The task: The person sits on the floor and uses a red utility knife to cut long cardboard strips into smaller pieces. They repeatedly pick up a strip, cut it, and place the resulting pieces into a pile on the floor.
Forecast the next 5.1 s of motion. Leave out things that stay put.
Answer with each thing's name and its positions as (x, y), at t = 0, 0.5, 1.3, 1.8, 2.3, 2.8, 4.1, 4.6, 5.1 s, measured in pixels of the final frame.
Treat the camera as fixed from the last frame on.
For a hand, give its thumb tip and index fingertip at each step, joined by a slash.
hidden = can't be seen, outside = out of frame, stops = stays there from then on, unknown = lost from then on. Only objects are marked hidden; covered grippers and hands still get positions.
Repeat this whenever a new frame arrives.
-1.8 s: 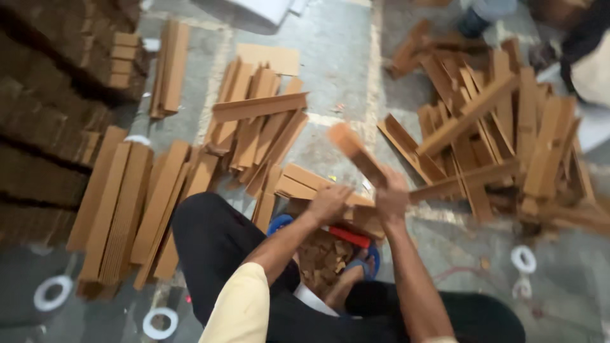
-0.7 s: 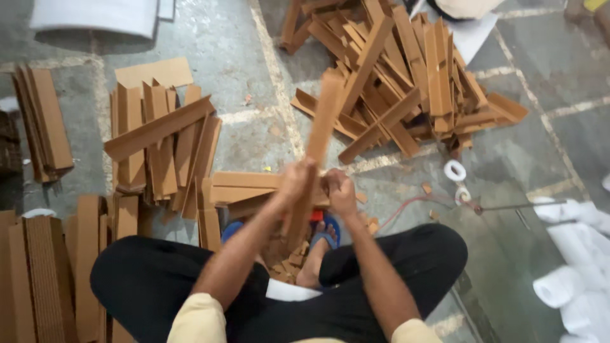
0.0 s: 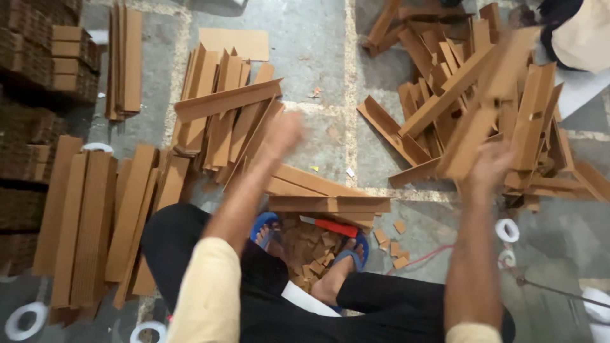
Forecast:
red utility knife: (333, 227) (333, 227) (333, 227) (333, 227) (333, 227) (320, 224) (316, 192) (315, 190) (314, 183)
brown angled cardboard strip: (488, 103) (468, 83) stops
brown angled cardboard strip: (229, 100) (244, 127) (319, 198) (317, 194) (318, 191) (316, 197) (316, 184) stops
notched cardboard template strip: (329, 204) (327, 218) (319, 207) (315, 202) (316, 197) (314, 201) hidden hidden hidden
left hand: (307, 127)/(301, 118) (217, 137)/(217, 138) (291, 190)/(287, 185) (262, 180)/(257, 170) (258, 174)/(255, 173) (301, 189)/(303, 173) (304, 176)/(304, 175) stops
right hand: (479, 149)/(490, 142) (356, 223)/(354, 209) (355, 199)/(355, 194) (373, 204)/(382, 195) (377, 200)/(381, 197) (321, 236)/(321, 227) (313, 204)/(323, 194) (313, 202)/(322, 201) (315, 190)/(322, 191)

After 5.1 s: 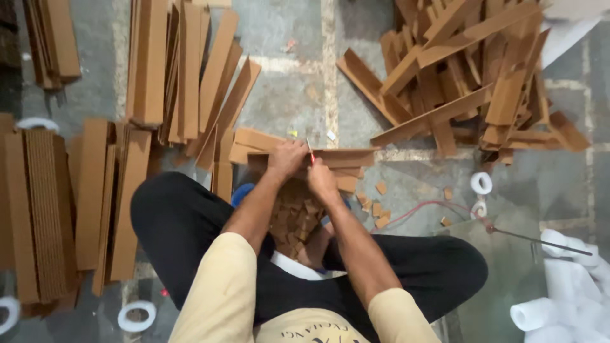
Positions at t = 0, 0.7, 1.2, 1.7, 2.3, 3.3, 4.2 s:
red utility knife: (312, 157) (324, 171) (320, 158) (310, 215) (324, 227) stops
brown angled cardboard strip: (313, 158) (313, 157) (311, 158) (309, 166) (324, 173) (384, 163) (374, 125)
left hand: (300, 149)/(302, 147) (307, 149)/(308, 145) (310, 155)/(309, 153) (309, 159)/(313, 151) (314, 187)/(321, 176) (385, 169)/(384, 171) (369, 128)/(363, 128)
right hand: (310, 163)/(318, 163) (320, 180)/(328, 178) (321, 168)/(326, 168) (310, 220)/(318, 212) (332, 165)/(330, 163) (391, 175)/(387, 171) (356, 180)/(360, 167)

